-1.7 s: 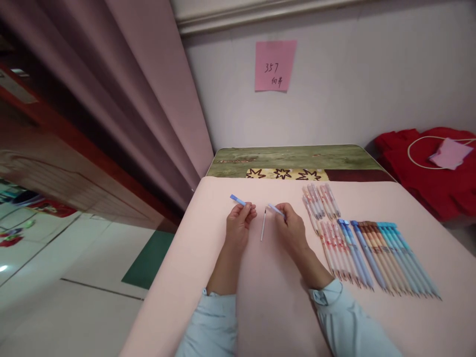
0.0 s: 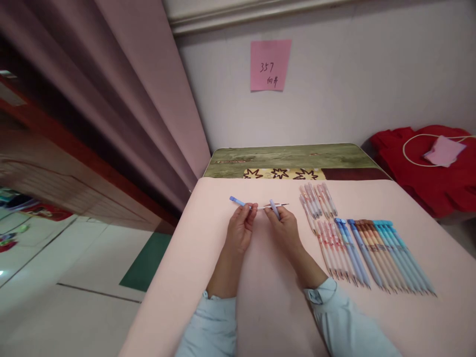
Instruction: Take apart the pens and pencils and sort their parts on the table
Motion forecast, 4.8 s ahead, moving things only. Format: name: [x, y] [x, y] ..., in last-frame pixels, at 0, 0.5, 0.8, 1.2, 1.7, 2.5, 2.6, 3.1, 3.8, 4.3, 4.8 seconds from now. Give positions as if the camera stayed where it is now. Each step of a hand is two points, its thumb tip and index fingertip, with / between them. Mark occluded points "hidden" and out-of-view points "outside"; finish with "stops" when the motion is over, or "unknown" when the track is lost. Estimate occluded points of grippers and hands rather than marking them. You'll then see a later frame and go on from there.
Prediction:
blue pen upper barrel: [238, 201] [218, 201] [220, 200] [219, 201] [220, 200] [235, 202] [234, 201] [237, 202] [239, 201] [234, 200] [233, 201]
blue pen lower barrel: [274, 209] [278, 207] [278, 208] [279, 208] [278, 210] [261, 214] [269, 213] [267, 215] [260, 212] stops
thin white pen refill: [272, 205] [247, 204] [248, 205] [249, 206] [249, 207] hidden hidden hidden hidden hidden hidden
left hand: [248, 205]/[248, 206] [229, 203]/[227, 204] [230, 203]/[229, 204] [230, 202]/[229, 204] [230, 202]/[230, 204] [243, 204]/[246, 203] [243, 204]/[245, 203] [246, 204]/[249, 204] [252, 206]/[254, 205] [247, 204]/[249, 204] [245, 204]/[246, 205]
right hand: [268, 209]/[266, 211] [278, 209]/[277, 211] [279, 210]/[276, 212] [280, 210]/[278, 212] [278, 211]/[276, 214] [263, 217]/[264, 216] [267, 216]/[267, 215] [266, 219]/[265, 218] [261, 213]/[263, 215] [258, 216]/[262, 219] [256, 219]/[261, 216]

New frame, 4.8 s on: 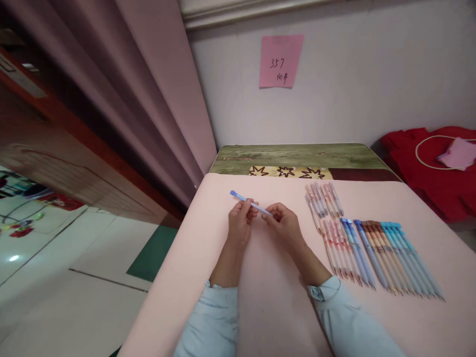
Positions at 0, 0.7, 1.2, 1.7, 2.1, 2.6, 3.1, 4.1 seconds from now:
blue pen upper barrel: [239, 196] [238, 194] [238, 194] [241, 195] [247, 192] [372, 240] hidden hidden
left hand: [251, 199]/[252, 201] [250, 199]/[252, 200] [251, 200]/[253, 200] [252, 200]/[256, 202] [258, 202]/[255, 208] [268, 237]/[265, 237] [271, 258]/[268, 259] [273, 257]/[269, 256]
right hand: [262, 214]/[266, 213] [259, 217]/[264, 214] [260, 215]/[265, 214] [268, 208]/[265, 225] [260, 214]/[261, 216] [375, 258]/[374, 265] [426, 270]/[400, 271] outside

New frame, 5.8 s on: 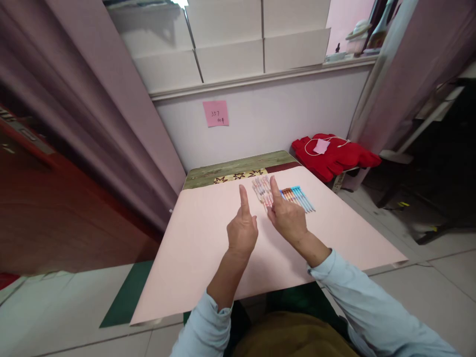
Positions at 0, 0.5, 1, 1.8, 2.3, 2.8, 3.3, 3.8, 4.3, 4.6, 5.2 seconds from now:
bunch of pale grey patterned pens: [261, 185] [261, 185] [261, 185] [245, 189] [232, 198] [223, 223] [237, 233] [239, 233] [240, 234] [240, 233] [238, 238]
bunch of pink patterned pens: [268, 202] [268, 202] [268, 202] [268, 202] [268, 202] [268, 202] [266, 204] [265, 207] [258, 209] [248, 209] [232, 226]
left hand: [252, 220]/[239, 190] [245, 210]/[232, 181] [223, 237]/[216, 223] [222, 238]/[220, 230] [222, 238]/[220, 232] [229, 237]/[207, 222] [236, 243]/[225, 226] [235, 244]/[228, 229] [237, 247]/[233, 232] [237, 247]/[235, 233] [237, 245]/[222, 223]
right hand: [274, 207]/[272, 180] [273, 195]/[268, 168] [267, 197]/[272, 189] [247, 194]/[249, 187] [236, 205]/[236, 198] [231, 226]/[228, 219] [263, 208]/[271, 202] [264, 215]/[271, 205] [265, 214]/[269, 205] [255, 216]/[255, 208] [235, 227]/[229, 222]

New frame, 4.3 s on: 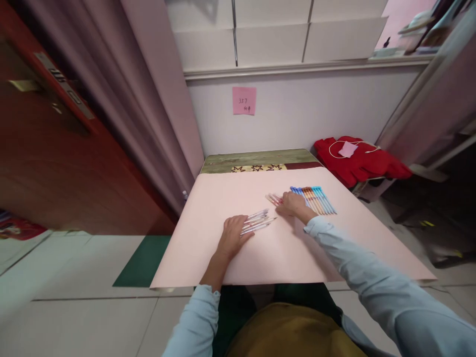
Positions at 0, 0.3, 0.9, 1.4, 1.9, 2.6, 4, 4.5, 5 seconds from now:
bunch of pink patterned pens: [275, 201] [265, 200] [248, 213] stops
pink and white patterned pen: hidden hidden hidden hidden hidden [251, 204] [251, 194] stops
left hand: [252, 233]/[250, 218] [252, 234]/[252, 220] [252, 232]/[240, 209] [247, 210]/[241, 204] [242, 204]/[243, 201] [243, 207]/[246, 206] [245, 196]/[246, 199] stops
right hand: [282, 207]/[286, 199] [272, 208]/[271, 200] [252, 215]/[245, 209] [260, 201]/[256, 205] [260, 212]/[260, 205] [257, 205]/[257, 203] [258, 192]/[260, 201] [258, 197]/[257, 193] [258, 197]/[257, 192]

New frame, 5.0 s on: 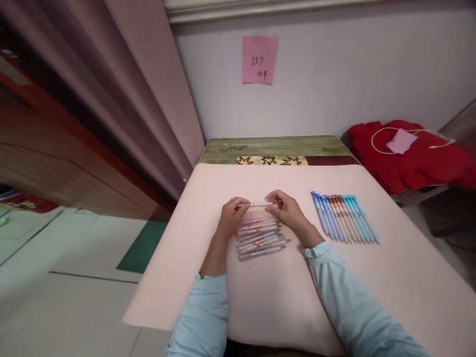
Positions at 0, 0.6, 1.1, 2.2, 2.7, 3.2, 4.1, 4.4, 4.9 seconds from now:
pink and white patterned pen: hidden hidden [259, 218] [260, 209] [260, 208] [260, 207] [260, 202] [259, 197] [259, 196]
right hand: [267, 208]/[267, 198] [271, 204]/[269, 200] [272, 216]/[270, 220] [269, 210]/[266, 211] [268, 208]/[265, 209] [269, 208]/[268, 212] [272, 200]/[269, 199] [269, 198]/[269, 192] [269, 198]/[270, 186]

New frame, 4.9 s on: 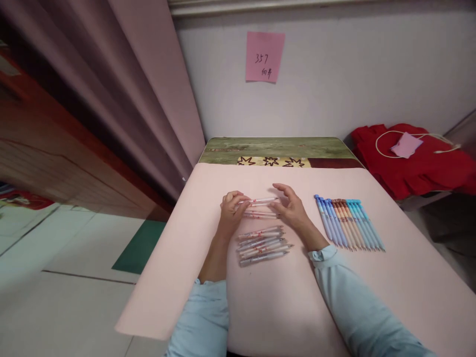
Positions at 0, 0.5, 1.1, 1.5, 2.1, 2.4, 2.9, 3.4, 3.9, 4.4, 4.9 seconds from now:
left hand: [248, 203]/[250, 201] [249, 203]/[251, 202] [246, 202]/[249, 200] [246, 202]/[249, 199] [251, 216]/[252, 209] [252, 212]/[252, 211] [255, 211]/[256, 212] [252, 208]/[252, 211] stops
right hand: [272, 201]/[273, 189] [273, 199]/[272, 195] [271, 202]/[271, 199] [273, 201]/[270, 193] [271, 218]/[272, 215] [272, 213]/[273, 210] [273, 208]/[275, 219] [276, 205]/[275, 207] [274, 207]/[275, 201] [273, 211]/[276, 207] [275, 209]/[276, 212]

